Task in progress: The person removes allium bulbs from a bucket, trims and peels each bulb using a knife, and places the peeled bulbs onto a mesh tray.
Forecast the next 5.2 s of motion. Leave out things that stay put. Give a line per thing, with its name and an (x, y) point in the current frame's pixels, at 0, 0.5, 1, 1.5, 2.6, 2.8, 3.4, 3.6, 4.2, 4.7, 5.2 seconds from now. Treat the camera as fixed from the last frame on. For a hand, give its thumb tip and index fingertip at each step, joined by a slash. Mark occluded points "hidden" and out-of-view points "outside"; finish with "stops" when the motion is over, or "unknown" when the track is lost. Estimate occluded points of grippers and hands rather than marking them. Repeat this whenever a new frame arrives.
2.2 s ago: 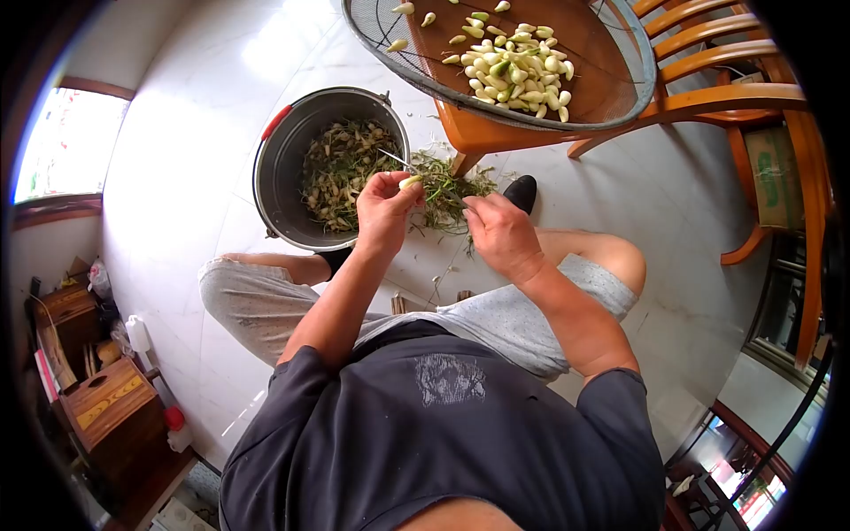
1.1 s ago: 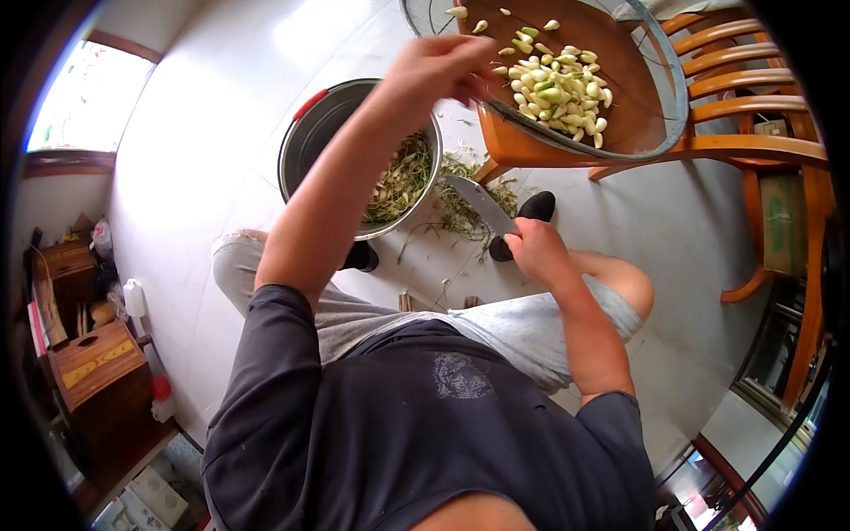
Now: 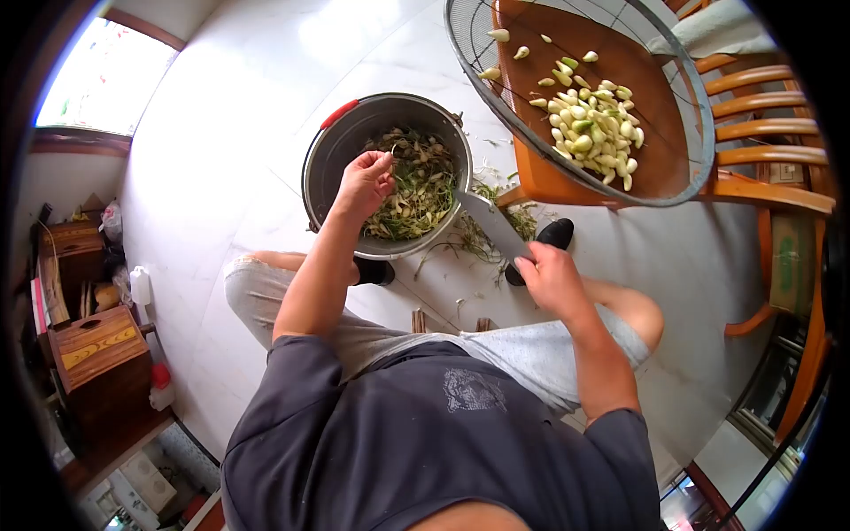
steel kitchen knife: (498, 227) (520, 217) (521, 225) (533, 237) (528, 217) (521, 214) (516, 212) stops
small allium bulb: (389, 157) (456, 196) (489, 207) (486, 201) (488, 204) (491, 206) (482, 210) (482, 208) (472, 208) stops
left hand: (387, 154)/(385, 158) (446, 193)/(449, 189) (482, 208)/(480, 205) (480, 203)/(481, 195) (484, 208)/(484, 198) (486, 210)/(484, 200) (483, 215)/(478, 201) (483, 212)/(475, 193) (472, 208)/(464, 197) (463, 213)/(454, 217) (478, 216)/(478, 198)
right hand: (522, 260)/(529, 258) (537, 261)/(538, 255) (540, 262)/(542, 263) (549, 270)/(556, 272) (544, 259)/(544, 249) (541, 259)/(542, 247) (535, 256)/(537, 246) (532, 258)/(532, 248) (534, 256)/(535, 247) (537, 260)/(539, 257) (535, 261)/(536, 255)

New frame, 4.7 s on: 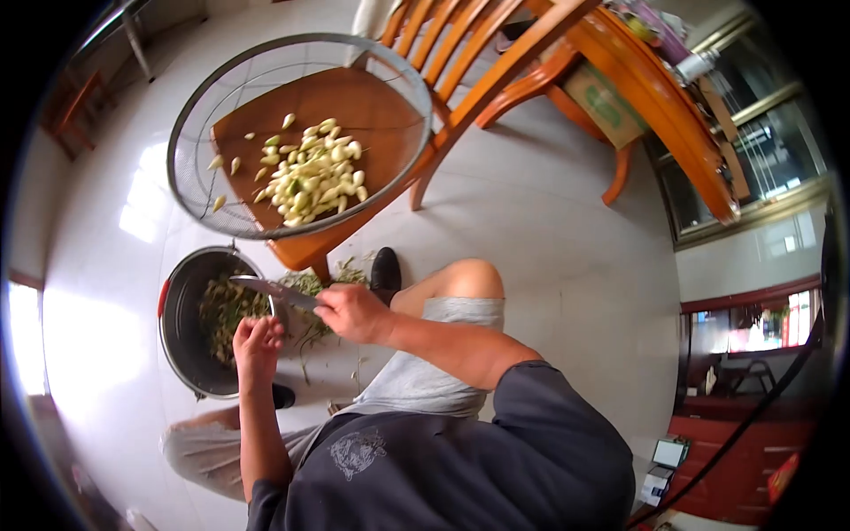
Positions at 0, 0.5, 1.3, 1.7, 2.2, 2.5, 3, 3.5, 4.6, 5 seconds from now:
steel kitchen knife: (283, 293) (279, 295) (262, 326) (265, 324) (302, 299) (296, 314) (303, 308) (291, 313) (249, 323) (252, 326)
small allium bulb: (259, 311) (260, 310) hidden hidden (244, 278) hidden hidden hidden hidden hidden
left hand: (260, 318)/(257, 325) (264, 314)/(261, 300) (267, 318)/(265, 311) (271, 321)/(269, 319) (238, 282)/(245, 279) (221, 196)/(225, 194) (221, 302)/(222, 302) (239, 300)/(242, 300) (253, 311)/(254, 315) (257, 314)/(259, 317)
right hand: (320, 312)/(324, 309) (317, 315)/(317, 309) (305, 320)/(289, 312) (308, 321)/(292, 312) (327, 308)/(333, 305) (326, 319)/(332, 316) (332, 315)/(337, 311) (318, 319)/(321, 313) (295, 321)/(279, 310) (298, 322)/(284, 312)

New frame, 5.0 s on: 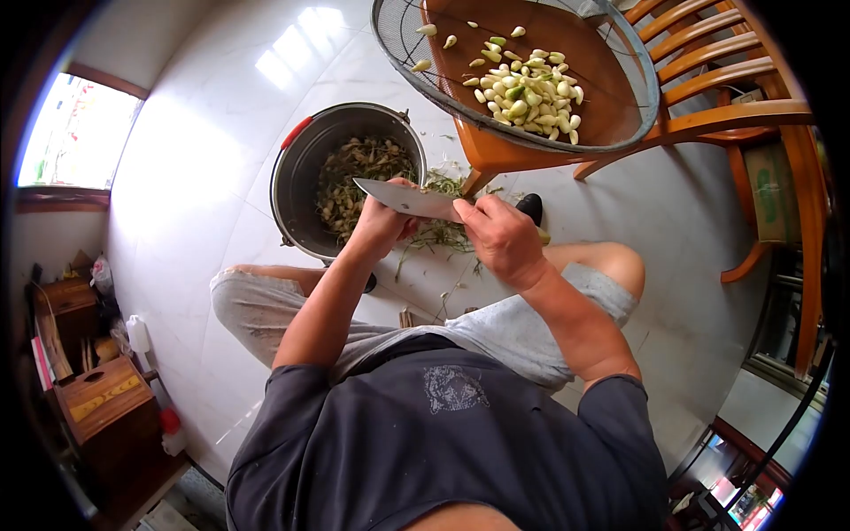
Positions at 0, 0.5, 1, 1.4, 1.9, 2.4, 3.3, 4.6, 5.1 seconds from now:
steel kitchen knife: (416, 200) (469, 200) (456, 166) (440, 183) (435, 182) (460, 216) (444, 219) (424, 157) (355, 139)
round white allium bulb: hidden (423, 198) (395, 179) (414, 188) (417, 185) (458, 124) (477, 100) stops
cream allium bulb: hidden hidden hidden hidden hidden hidden hidden (376, 180) (342, 181)
left hand: (420, 192)/(420, 195) (426, 199)/(425, 196) (397, 178)/(395, 174) (416, 185)/(412, 185) (420, 182)/(415, 183) (461, 123)/(460, 128) (355, 164)/(358, 156) (380, 184)/(378, 179) (346, 185)/(342, 179)
right hand: (469, 222)/(462, 205) (496, 217)/(497, 217) (486, 205)/(485, 195) (477, 216)/(473, 206) (475, 217)/(471, 208) (490, 236)/(496, 238) (475, 234)/(478, 232) (444, 201)/(449, 189) (374, 182)/(367, 170)

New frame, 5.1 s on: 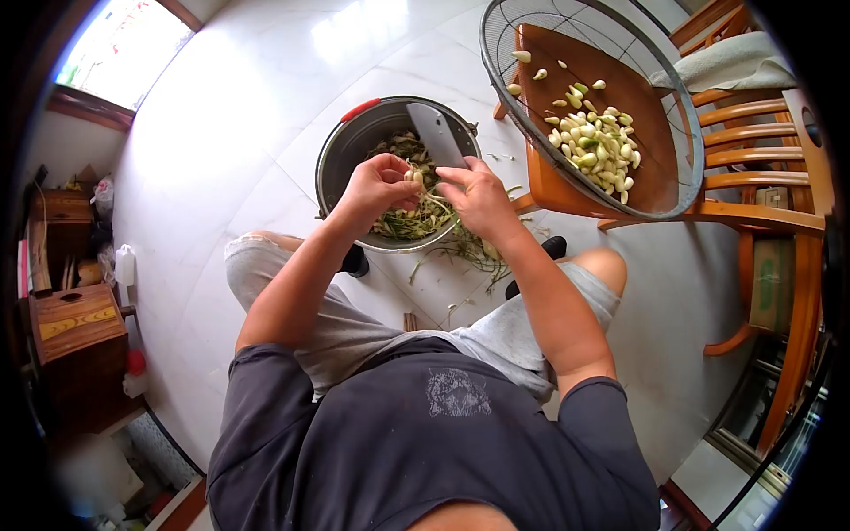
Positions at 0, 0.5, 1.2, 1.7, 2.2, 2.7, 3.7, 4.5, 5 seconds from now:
steel kitchen knife: (438, 139) (419, 141) (440, 146) (465, 191) (500, 206) (505, 204) (533, 215) (507, 212) (504, 218)
cream allium bulb: (413, 175) (428, 168) (412, 160) hidden hidden hidden (502, 203) hidden hidden
small thin-stemmed allium bulb: hidden (375, 164) (386, 172) hidden hidden hidden (485, 205) hidden hidden
left hand: (418, 181)/(413, 173) (379, 165)/(381, 160) (414, 165)/(415, 163) (458, 199)/(458, 191) (484, 205)/(490, 191) (491, 207)/(497, 195) (512, 206)/(515, 202) (503, 211)/(509, 211) (499, 213)/(502, 212)
right hand: (445, 187)/(440, 173) (424, 181)/(429, 174) (467, 188)/(473, 134) (514, 226)/(509, 210) (543, 244)/(540, 226) (545, 243)/(545, 225) (552, 254)/(551, 243) (547, 250)/(546, 230) (549, 253)/(545, 234)

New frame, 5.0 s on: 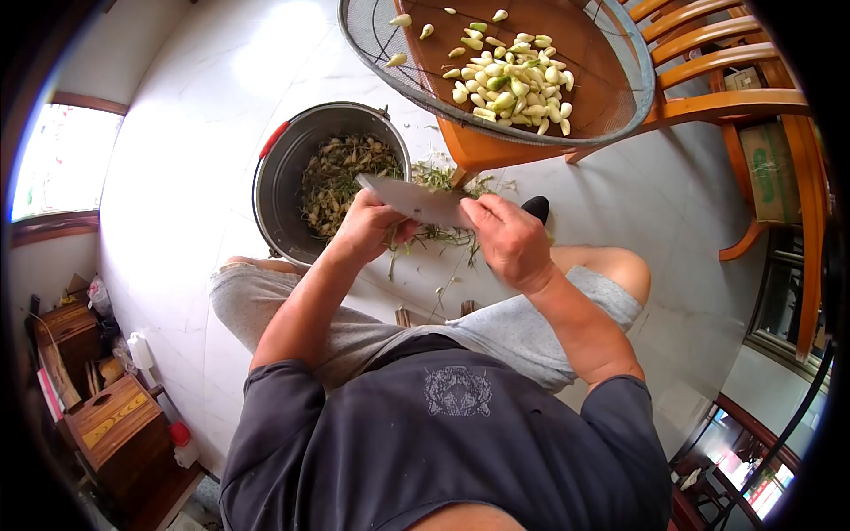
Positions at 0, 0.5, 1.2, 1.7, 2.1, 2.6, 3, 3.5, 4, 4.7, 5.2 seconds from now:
steel kitchen knife: (420, 203) (454, 174) (443, 174) (425, 184) (450, 203) (451, 214) (459, 202) (442, 177) (429, 196) (460, 198) (444, 192)
cream allium bulb: hidden (405, 181) (402, 182) (405, 183) (407, 184) (459, 52) (433, 76) stops
small thin-stemmed allium bulb: hidden hidden (382, 196) (386, 196) (386, 195) (391, 183) (396, 172) (379, 187) (395, 185) (406, 190) (404, 187)
left hand: (414, 199)/(420, 195) (404, 189)/(409, 179) (408, 186)/(397, 181) (413, 182)/(400, 185) (410, 185)/(398, 187) (469, 76)/(456, 65) (389, 168)/(395, 159) (384, 189)/(378, 184) (395, 185)/(392, 189) (406, 189)/(406, 185) (404, 192)/(401, 189)
right hand: (484, 222)/(471, 204) (488, 208)/(484, 195) (480, 215)/(473, 197) (477, 220)/(466, 206) (485, 229)/(480, 225) (488, 237)/(487, 235) (493, 232)/(491, 223) (473, 223)/(469, 203) (470, 230)/(462, 215) (493, 231)/(494, 229) (482, 226)/(479, 212)

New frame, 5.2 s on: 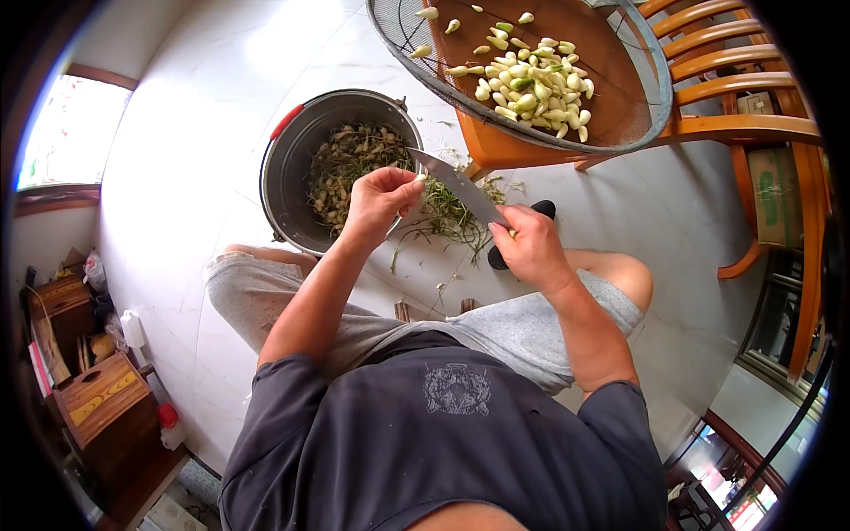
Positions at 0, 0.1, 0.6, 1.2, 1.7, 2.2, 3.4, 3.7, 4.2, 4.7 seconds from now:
steel kitchen knife: (461, 187) (459, 184) (432, 197) (430, 202) (475, 191) (474, 205) (447, 192) (431, 182) (414, 198) (478, 199)
slender allium bulb: hidden hidden hidden hidden hidden hidden (325, 136) (347, 166) (397, 197) (408, 200)
left hand: (420, 184)/(416, 181) (420, 181)/(419, 180) (428, 191)/(435, 188) (422, 188)/(427, 187) (425, 181)/(431, 179) (392, 30)/(391, 45) (336, 139)/(331, 142) (350, 169)/(359, 173) (407, 199)/(414, 209) (410, 203)/(420, 204)
right hand: (496, 225)/(494, 210) (498, 224)/(491, 208) (489, 226)/(478, 206) (486, 228)/(478, 209) (514, 223)/(507, 214) (512, 233)/(506, 222) (487, 221)/(481, 208) (477, 220)/(465, 200) (472, 226)/(459, 208) (518, 230)/(513, 226)

